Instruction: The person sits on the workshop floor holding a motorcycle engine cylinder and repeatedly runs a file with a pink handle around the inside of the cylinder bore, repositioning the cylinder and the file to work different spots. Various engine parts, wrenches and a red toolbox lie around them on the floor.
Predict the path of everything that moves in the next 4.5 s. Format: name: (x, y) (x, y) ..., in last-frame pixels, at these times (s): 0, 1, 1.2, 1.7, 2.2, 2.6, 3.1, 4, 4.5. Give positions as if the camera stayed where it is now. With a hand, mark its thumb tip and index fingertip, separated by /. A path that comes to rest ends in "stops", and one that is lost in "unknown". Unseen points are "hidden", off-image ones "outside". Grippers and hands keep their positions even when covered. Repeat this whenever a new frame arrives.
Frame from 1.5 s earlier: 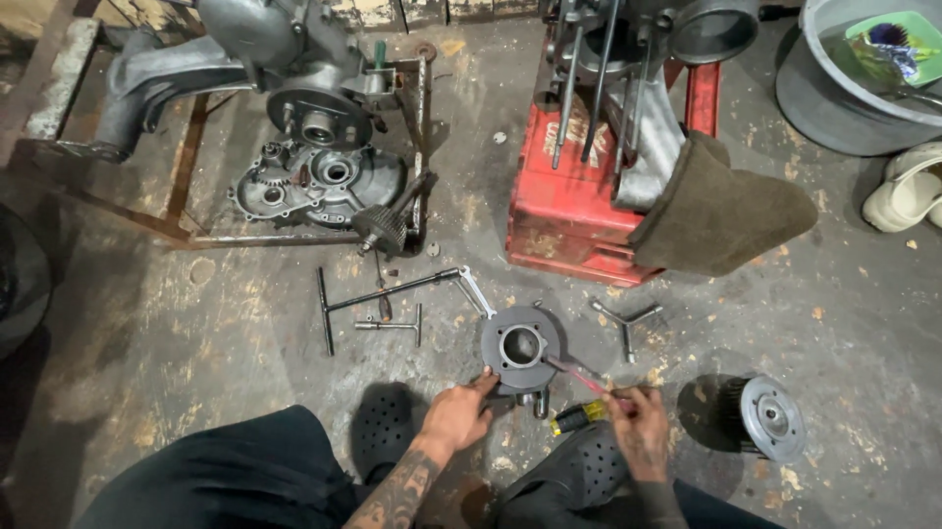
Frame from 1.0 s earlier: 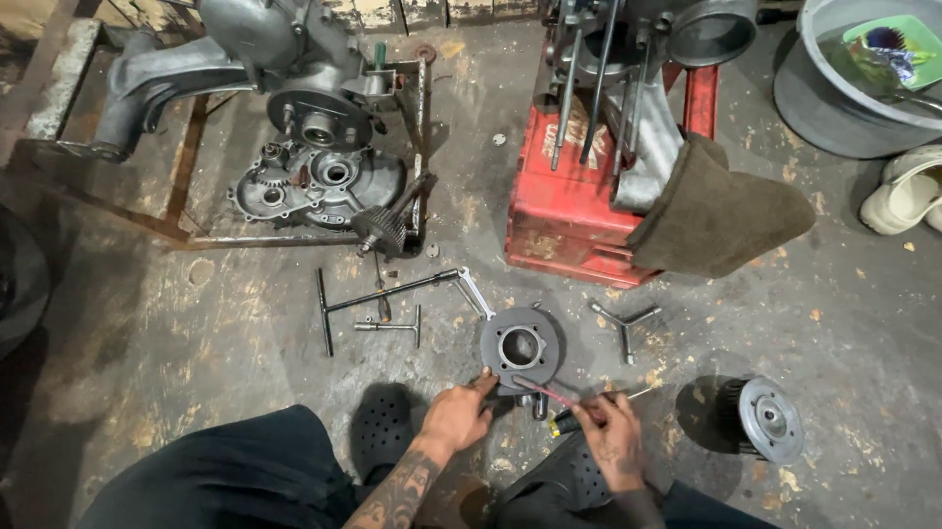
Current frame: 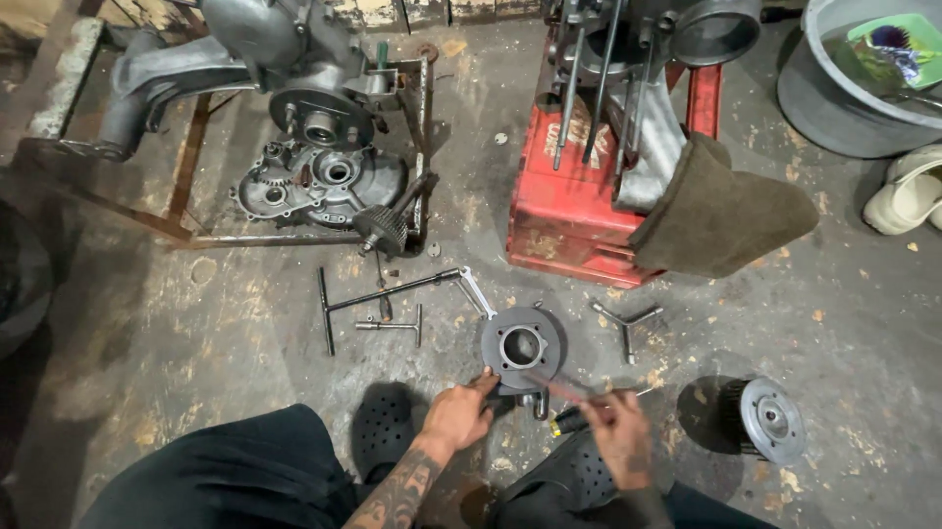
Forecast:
pink-handled file: (561, 389) (589, 382) (555, 393) (581, 380) (547, 394) (555, 394) (581, 381) (559, 391) (575, 382)
right hand: (585, 407)/(593, 403) (629, 396)/(632, 394) (582, 409)/(595, 407) (606, 404)/(614, 401) (576, 413)/(585, 411) (577, 413)/(587, 411) (603, 404)/(611, 405) (581, 408)/(590, 404) (600, 406)/(610, 404)

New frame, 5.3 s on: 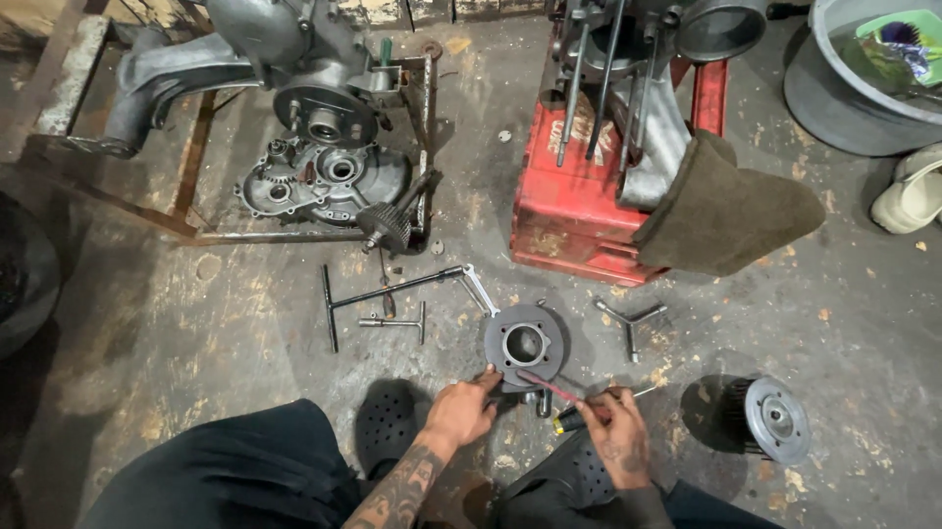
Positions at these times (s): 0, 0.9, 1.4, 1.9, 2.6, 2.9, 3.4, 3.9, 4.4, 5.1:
pink-handled file: (555, 389) (570, 386) (569, 387) (579, 381) (577, 384) (585, 380) (558, 393) (589, 379) (561, 389) (557, 390)
right hand: (580, 407)/(588, 407) (593, 406)/(603, 403) (598, 403)/(605, 399) (605, 399)/(611, 400) (600, 403)/(608, 400) (609, 400)/(617, 397) (583, 406)/(592, 402) (613, 399)/(627, 397) (586, 405)/(595, 399) (583, 407)/(592, 406)

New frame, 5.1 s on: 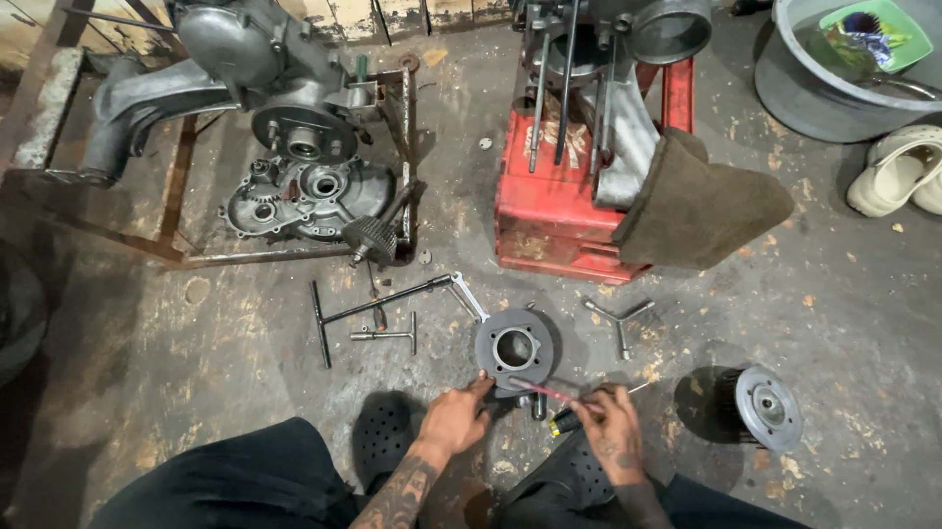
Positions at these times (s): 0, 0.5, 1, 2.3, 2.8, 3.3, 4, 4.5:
pink-handled file: (548, 392) (572, 380) (551, 391) (551, 393) (571, 375) (546, 390) (540, 388) (573, 374)
right hand: (574, 408)/(584, 406) (597, 399)/(608, 398) (578, 404)/(586, 401) (576, 406)/(585, 403) (597, 396)/(604, 396) (571, 406)/(579, 401) (569, 407)/(575, 401) (596, 398)/(599, 389)

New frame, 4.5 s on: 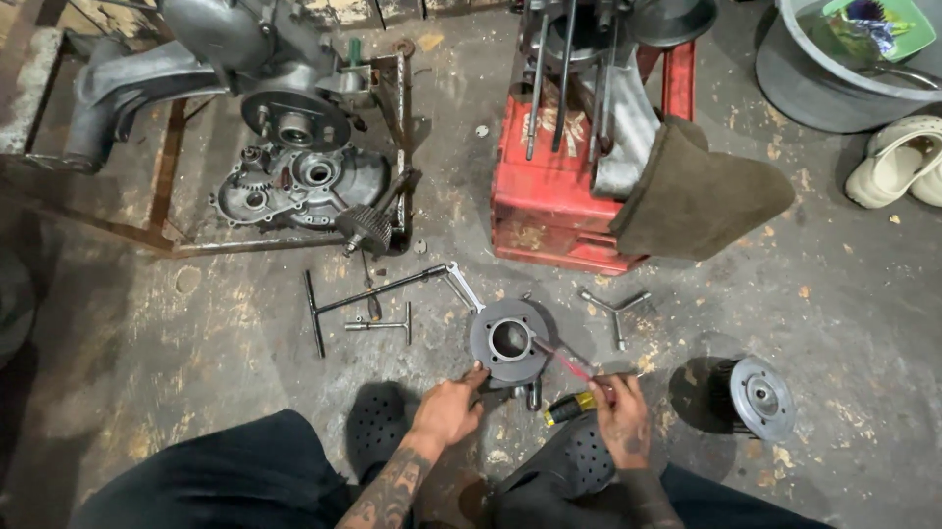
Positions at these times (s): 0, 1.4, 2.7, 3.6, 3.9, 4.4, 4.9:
pink-handled file: (570, 366) (528, 348) (511, 353) (535, 412) (523, 399) (563, 401) (617, 399)
left hand: (471, 408)/(482, 371) (483, 359)/(475, 335) (481, 360)/(476, 347) (482, 354)/(480, 351) (484, 353)/(486, 352) stops
right hand: (592, 390)/(595, 381) (538, 377)/(536, 368) (523, 372)/(509, 356) (561, 432)/(565, 418) (546, 417)/(554, 410) (585, 421)/(598, 422) (630, 423)/(641, 422)

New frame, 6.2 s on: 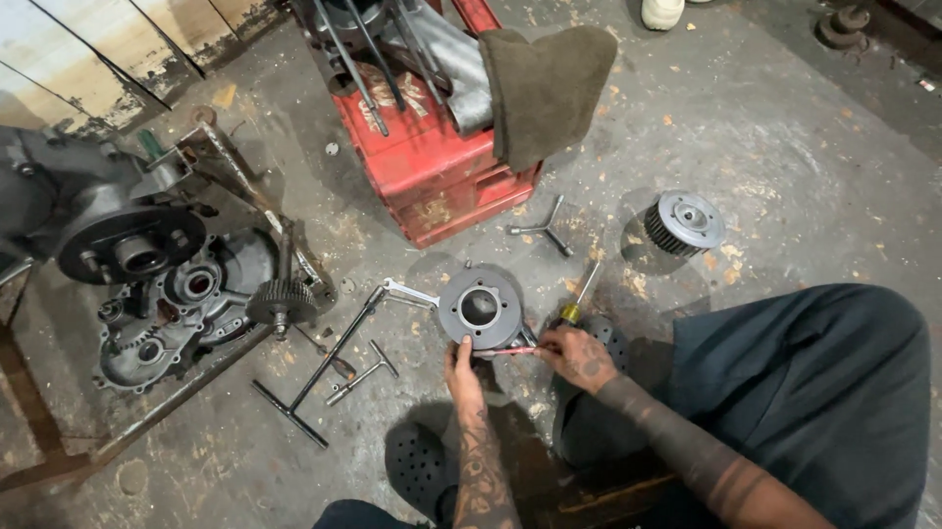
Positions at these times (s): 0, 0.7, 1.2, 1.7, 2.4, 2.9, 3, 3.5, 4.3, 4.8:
pink-handled file: (511, 351) (537, 342) (537, 343) (531, 343) (510, 351) (506, 344) (507, 340) (518, 326) (544, 310) (540, 308)
left hand: (469, 330)/(457, 335) (470, 331)/(458, 334) (470, 329)/(457, 333) (471, 331)/(459, 336) (472, 330)/(462, 335) (460, 331)/(467, 332) (459, 332)/(466, 333) (461, 338)/(468, 339) (507, 322)/(463, 333) (504, 318)/(459, 333)
right hand: (536, 354)/(542, 349) (557, 338)/(565, 331) (559, 342)/(566, 334) (555, 340)/(563, 334) (528, 357)/(531, 342) (535, 346)/(540, 340) (537, 343)/(540, 338) (545, 333)/(551, 330) (565, 319)/(570, 315) (562, 320)/(568, 318)

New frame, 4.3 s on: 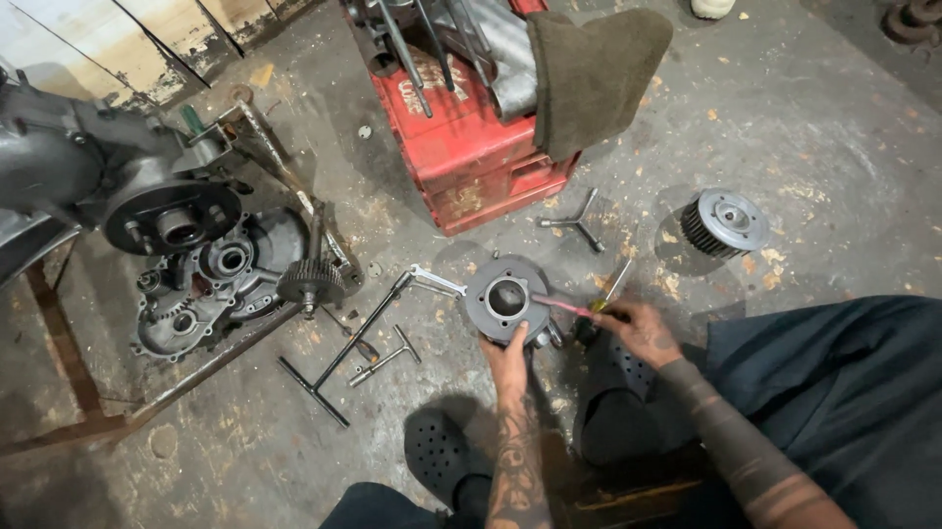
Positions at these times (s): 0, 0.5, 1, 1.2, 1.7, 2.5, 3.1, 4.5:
pink-handled file: (570, 309) (566, 306) (536, 283) (522, 270) (500, 282) (522, 295) (557, 326) (521, 289)
left hand: (531, 319)/(484, 326) (528, 314)/(480, 326) (528, 318)/(481, 324) (527, 320)/(480, 324) (511, 330)/(475, 332) (482, 335)/(480, 327) (484, 334)/(486, 329) (502, 340)/(489, 335)
right hand: (591, 319)/(595, 315) (588, 320)/(594, 318) (559, 295)/(561, 293) (546, 280)/(550, 277) (525, 287)/(528, 283) (533, 298)/(542, 297) (589, 334)/(593, 330) (549, 306)/(552, 302)

